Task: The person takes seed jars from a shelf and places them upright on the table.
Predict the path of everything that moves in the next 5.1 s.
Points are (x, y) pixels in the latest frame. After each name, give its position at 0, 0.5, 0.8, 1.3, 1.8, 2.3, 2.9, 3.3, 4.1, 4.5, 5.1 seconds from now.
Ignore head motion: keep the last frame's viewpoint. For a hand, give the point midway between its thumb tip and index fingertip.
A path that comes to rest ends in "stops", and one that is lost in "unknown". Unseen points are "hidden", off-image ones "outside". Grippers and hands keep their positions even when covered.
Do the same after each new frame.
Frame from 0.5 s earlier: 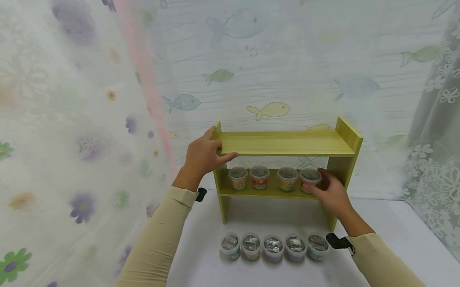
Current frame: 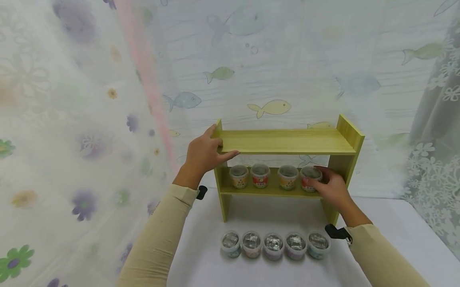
seed jar with red label: (310, 179) (311, 178) (311, 179) (311, 180) (311, 183) (312, 186) (313, 188) (311, 194) (279, 223) (261, 241) (241, 262)
right hand: (308, 172) (307, 172) (308, 173) (308, 175) (308, 176) (309, 179) (310, 181) (307, 188) (275, 220) (256, 239) (238, 261)

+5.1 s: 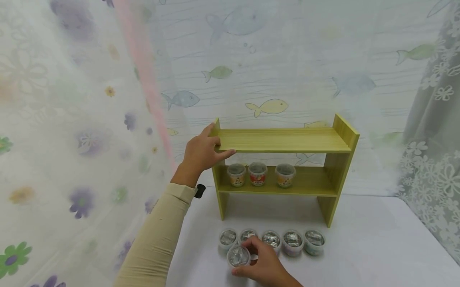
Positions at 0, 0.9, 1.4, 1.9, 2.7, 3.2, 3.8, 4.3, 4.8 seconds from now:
seed jar with red label: (239, 259) (227, 265) stops
right hand: (235, 258) (223, 264) (222, 263) (227, 260) (249, 217) (267, 195) (276, 181) (280, 167) (281, 165)

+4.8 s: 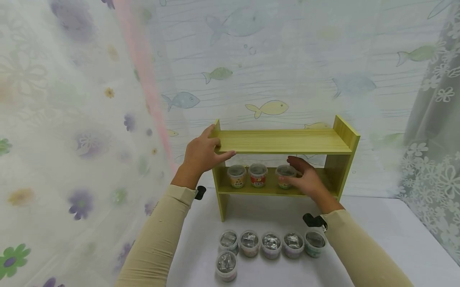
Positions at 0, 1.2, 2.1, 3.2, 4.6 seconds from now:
seed jar with yellow label: (285, 176) (286, 177) (284, 180) (282, 186) (270, 209)
right hand: (282, 166) (281, 171) (279, 175) (277, 182) (263, 207)

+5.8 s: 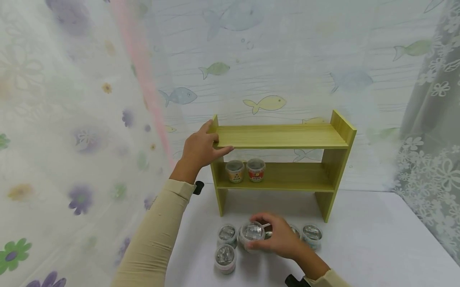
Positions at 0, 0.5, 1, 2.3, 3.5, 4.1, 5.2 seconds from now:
seed jar with yellow label: (252, 235) (251, 243) (249, 252) (249, 260) stops
right hand: (247, 231) (244, 242) (243, 251) (242, 257) (243, 240) (247, 213) (252, 175)

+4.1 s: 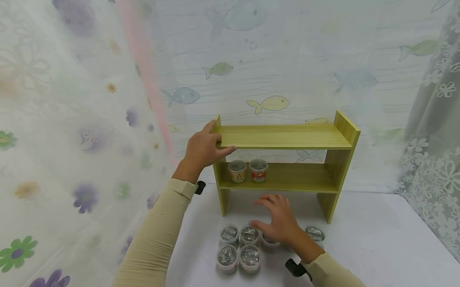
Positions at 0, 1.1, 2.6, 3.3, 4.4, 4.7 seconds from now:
seed jar with red label: (258, 170) (258, 170) (259, 172) (262, 175) (265, 180) (266, 182)
right hand: (249, 213) (255, 175) (256, 166) (259, 169) (262, 174) (262, 177)

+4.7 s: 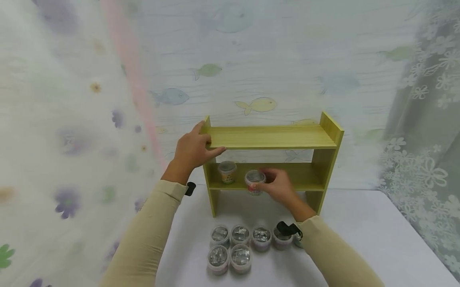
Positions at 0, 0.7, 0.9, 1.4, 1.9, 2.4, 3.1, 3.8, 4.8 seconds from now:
seed jar with red label: (255, 182) (257, 193) (258, 196) (262, 208) (266, 218) (267, 236) (265, 256) (265, 258) (265, 259)
right hand: (252, 177) (254, 189) (255, 193) (260, 203) (265, 213) (264, 233) (263, 256) (262, 258) (258, 243)

